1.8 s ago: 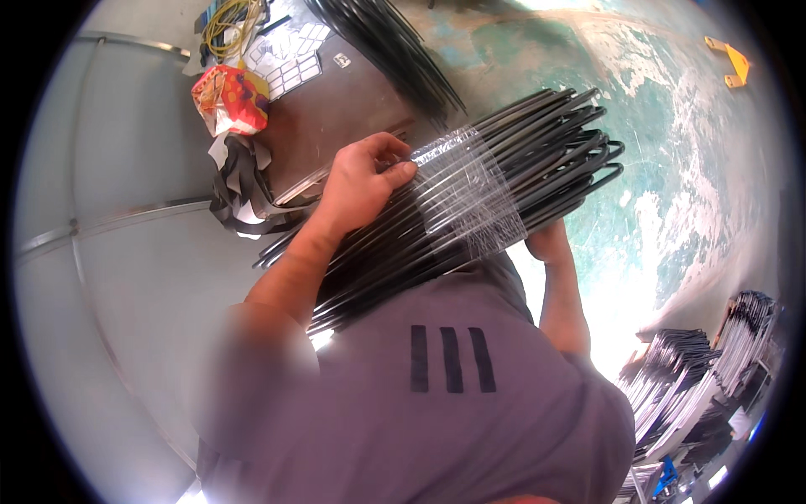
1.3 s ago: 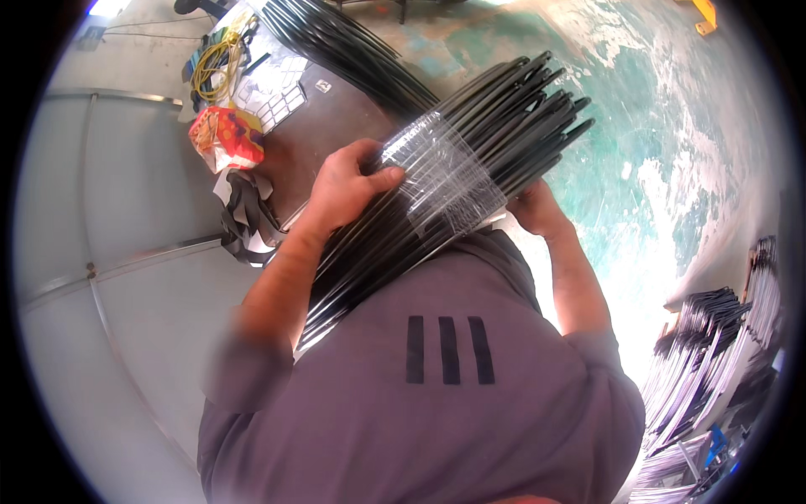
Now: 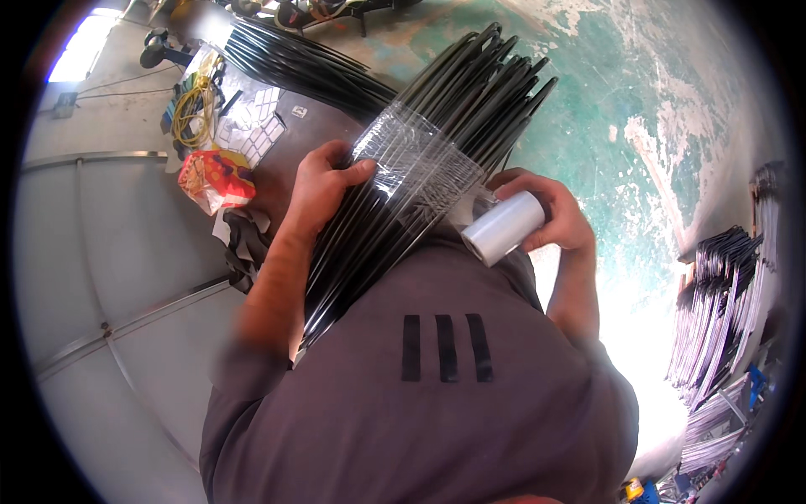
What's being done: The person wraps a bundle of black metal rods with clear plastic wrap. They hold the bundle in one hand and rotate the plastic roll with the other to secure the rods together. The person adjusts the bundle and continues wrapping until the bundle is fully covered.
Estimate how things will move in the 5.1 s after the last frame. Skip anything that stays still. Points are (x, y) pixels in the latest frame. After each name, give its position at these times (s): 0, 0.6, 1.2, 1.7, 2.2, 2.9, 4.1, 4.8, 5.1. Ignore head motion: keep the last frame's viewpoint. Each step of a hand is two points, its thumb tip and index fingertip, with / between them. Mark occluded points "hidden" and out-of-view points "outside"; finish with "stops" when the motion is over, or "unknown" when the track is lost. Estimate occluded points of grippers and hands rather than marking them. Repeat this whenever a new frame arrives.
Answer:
bundle of black metal rods: (403, 186) (402, 195) (400, 201) (401, 187) (397, 194) (399, 197) (398, 240) (405, 215) (406, 212)
roll of clear plastic wrap: (502, 228) (366, 117) (359, 131) (353, 129) (349, 138) (349, 142) (378, 184) (365, 157) (361, 161)
left hand: (371, 164)/(359, 153) (364, 168)/(368, 144) (372, 158)/(348, 133) (363, 152)/(337, 137) (359, 161)/(335, 147) (364, 180)/(349, 176) (351, 225)/(364, 169) (380, 182)/(339, 165) (371, 186)/(335, 173)
right hand: (521, 256)/(499, 192) (405, 127)/(358, 88) (386, 128)/(345, 102) (503, 166)/(499, 160) (420, 136)/(396, 139) (372, 145)/(355, 140) (400, 192)/(388, 163) (491, 186)/(487, 186) (387, 125)/(354, 131)

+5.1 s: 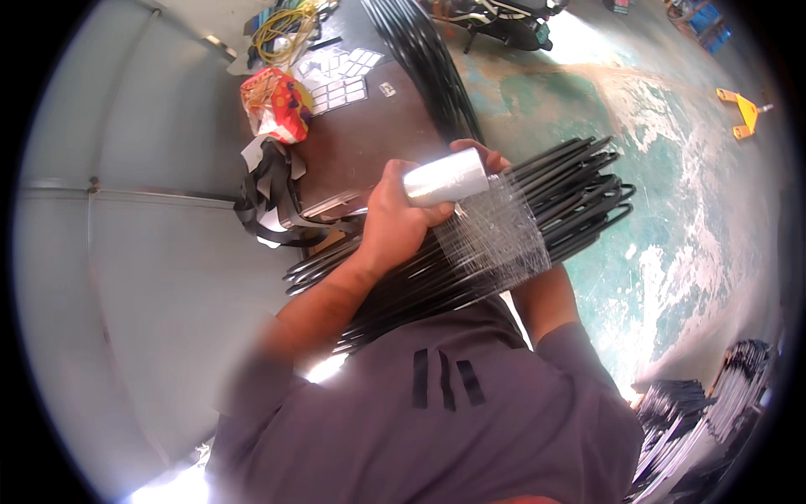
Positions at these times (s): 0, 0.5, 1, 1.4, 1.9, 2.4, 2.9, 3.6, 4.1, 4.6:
bundle of black metal rods: (463, 246) (464, 252) (465, 243) (463, 237) (464, 239) (454, 237) (454, 297) (462, 267) (454, 262) (448, 251)
roll of clear plastic wrap: (446, 179) (438, 182) hidden hidden hidden (485, 290) hidden hidden (516, 269) (516, 269)
left hand: (447, 206)/(419, 176) (448, 216)/(409, 178) (450, 208)/(438, 198) (445, 199)/(434, 190) (441, 199)/(433, 190) (417, 197)/(416, 194) (445, 209)/(436, 198) (460, 249)/(453, 208) (445, 220)/(432, 197) (423, 236)/(414, 224)
right hand: (486, 162)/(450, 147) (446, 162)/(432, 149) (493, 268)/(494, 238) (462, 273)/(458, 248) (449, 198)/(448, 180) (474, 312)/(472, 308) (459, 282)/(474, 293) (451, 244)/(459, 242) (439, 214)/(433, 187) (542, 295)/(544, 294)

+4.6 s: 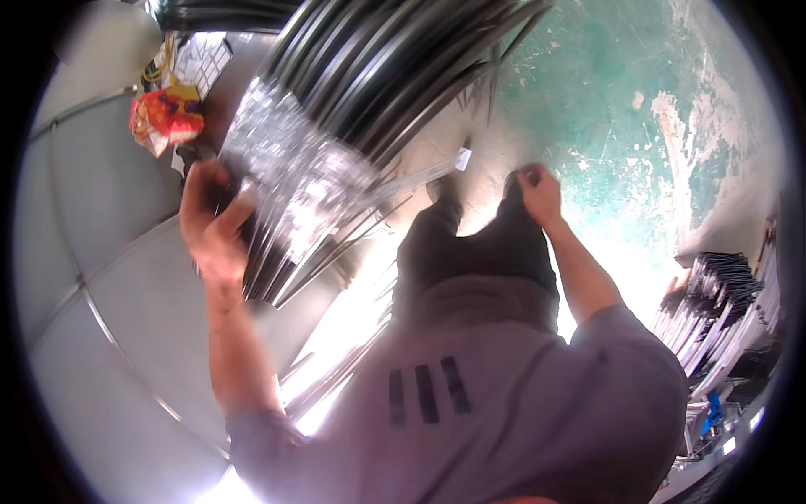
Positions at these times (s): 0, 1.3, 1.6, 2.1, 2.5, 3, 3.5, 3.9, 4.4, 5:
bundle of black metal rods: (290, 186) (169, 255) (184, 285) (287, 178) (300, 195) (289, 238) (295, 203) (315, 191) (317, 192) (327, 186)
roll of clear plastic wrap: (463, 159) (455, 172) (469, 184) (645, 323) (145, 59) (210, 147) (223, 136) (235, 134) (247, 136) (473, 221)
left hand: (242, 191)/(227, 183) (172, 228)/(158, 221) (187, 224)/(176, 219) (238, 200)/(219, 199) (292, 172)/(219, 126) (295, 177)/(206, 128) (285, 158)/(246, 122) (289, 161)/(280, 118) (284, 177)/(276, 127) (282, 165)/(285, 137)
right hand: (520, 174)/(524, 172) (458, 173)/(452, 164) (468, 182)/(466, 175) (620, 278)/(592, 240) (126, 79)/(142, 11) (232, 124)/(259, 90) (217, 102)/(233, 65) (486, 165)/(490, 159) (307, 116)/(284, 110) (492, 184)/(487, 158)

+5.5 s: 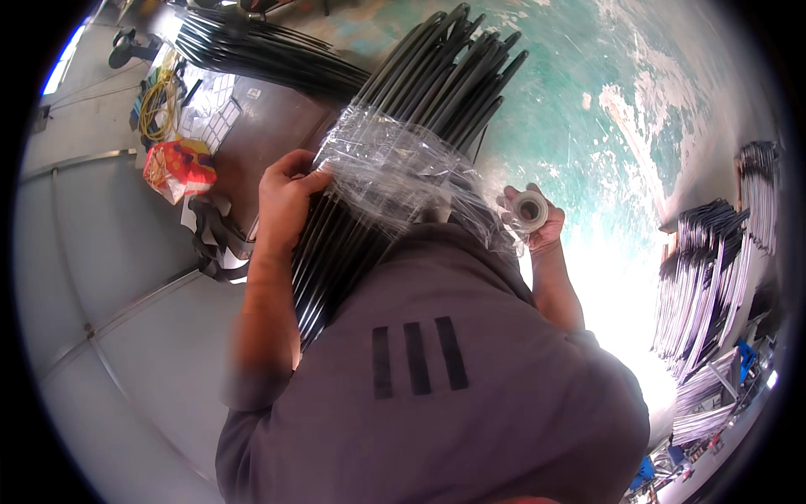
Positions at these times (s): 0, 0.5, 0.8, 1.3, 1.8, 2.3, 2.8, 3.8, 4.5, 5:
bundle of black metal rods: (380, 176) (376, 173) (366, 170) (368, 168) (368, 169) (374, 198) (374, 198) (374, 198) (374, 198) (388, 194)
roll of clear plastic wrap: (528, 210) (506, 214) (506, 205) (523, 196) (573, 266) (312, 117) (298, 126) (341, 167) (401, 194) (444, 216)
left hand: (326, 173)/(323, 163) (318, 170)/(319, 163) (315, 170)/(316, 162) (311, 165)/(313, 160) (314, 163)/(315, 160) (298, 166)/(307, 140) (258, 125)/(312, 117) (326, 156)/(338, 155) (319, 138)/(332, 143) (364, 149)/(356, 139)
right hand: (544, 209)/(525, 193) (527, 200)/(509, 193) (530, 197)/(492, 183) (527, 213)/(511, 191) (567, 309)/(552, 235) (281, 132)/(307, 126) (300, 122)/(328, 102) (372, 174)/(368, 164) (411, 199)/(399, 169) (438, 237)/(420, 191)

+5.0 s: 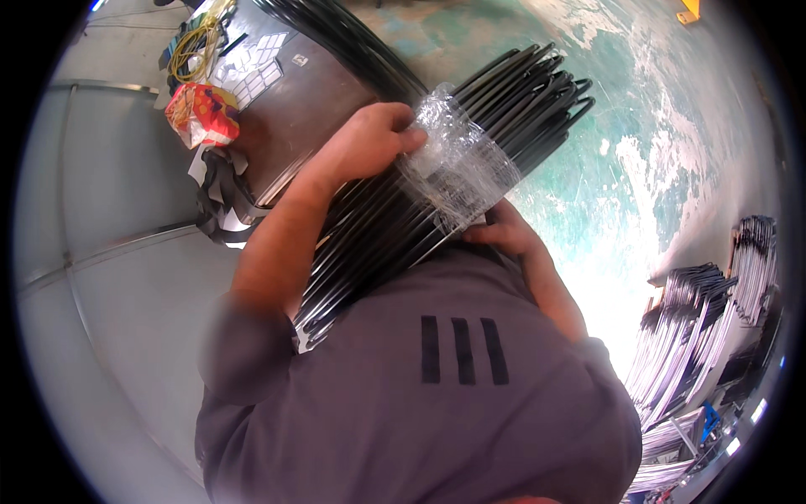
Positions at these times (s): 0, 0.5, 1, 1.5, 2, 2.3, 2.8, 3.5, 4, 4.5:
bundle of black metal rods: (431, 186) (426, 183) (414, 209) (414, 209) (414, 209) (414, 209) (414, 209) (392, 200) (396, 202) (359, 250)
roll of clear plastic wrap: (476, 220) (476, 243) (453, 219) (390, 188) (354, 166) (353, 157) hidden hidden (442, 240) (442, 262)
left hand: (423, 137)/(412, 126) (419, 119)/(410, 112) (466, 261)/(441, 184) (366, 194)/(349, 166) (232, 152)/(225, 150) (376, 329)/(370, 327) (393, 224)/(399, 204) (389, 232)/(392, 207) (424, 261)/(403, 229) (437, 266)/(405, 252)
right hand: (467, 240)/(456, 193) (487, 241)/(476, 209) (475, 185)/(473, 215) (412, 194)/(370, 165) (375, 183)/(339, 148) (346, 161)/(345, 150) (398, 167)/(407, 166) (369, 157)/(367, 166) (361, 166)/(356, 174) (339, 222)/(330, 222)

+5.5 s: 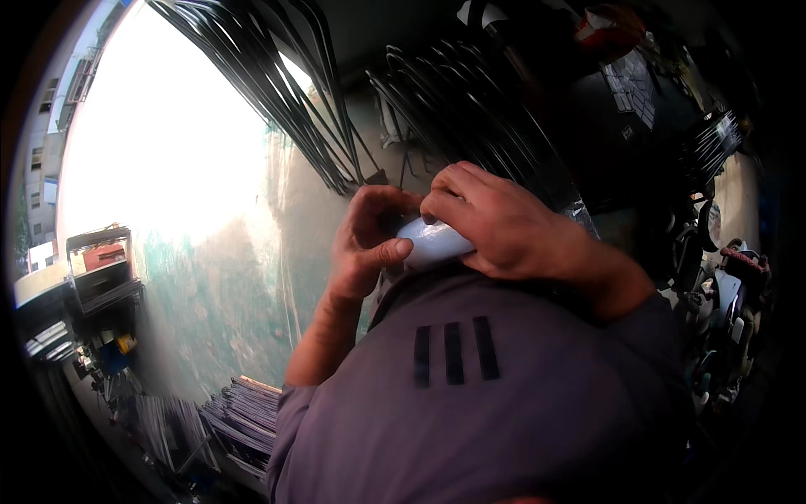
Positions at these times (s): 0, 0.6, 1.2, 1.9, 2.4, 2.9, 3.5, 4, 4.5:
bundle of black metal rods: (497, 151) (497, 151) (497, 151) (497, 151) (497, 151) (497, 151) (497, 151) (518, 160) (518, 173)
roll of clear plastic wrap: (435, 242) (559, 144) (578, 156) (547, 171) (460, 223) (448, 213) (435, 207) (434, 197) hidden
left hand: (413, 249)/(401, 194) (423, 212)/(418, 202) (528, 158)/(534, 147) (529, 167)/(540, 168) (452, 204)/(467, 174) (415, 212)/(443, 172) (415, 189)/(434, 166) (440, 126)/(467, 133) (439, 137)/(463, 127)
right hand: (462, 243)/(434, 210) (546, 164)/(567, 128) (557, 180)/(589, 130) (562, 175)/(559, 173) (525, 195)/(515, 160) (469, 230)/(438, 197) (463, 221)/(423, 190) (461, 229)/(433, 208) (595, 150)/(562, 107)

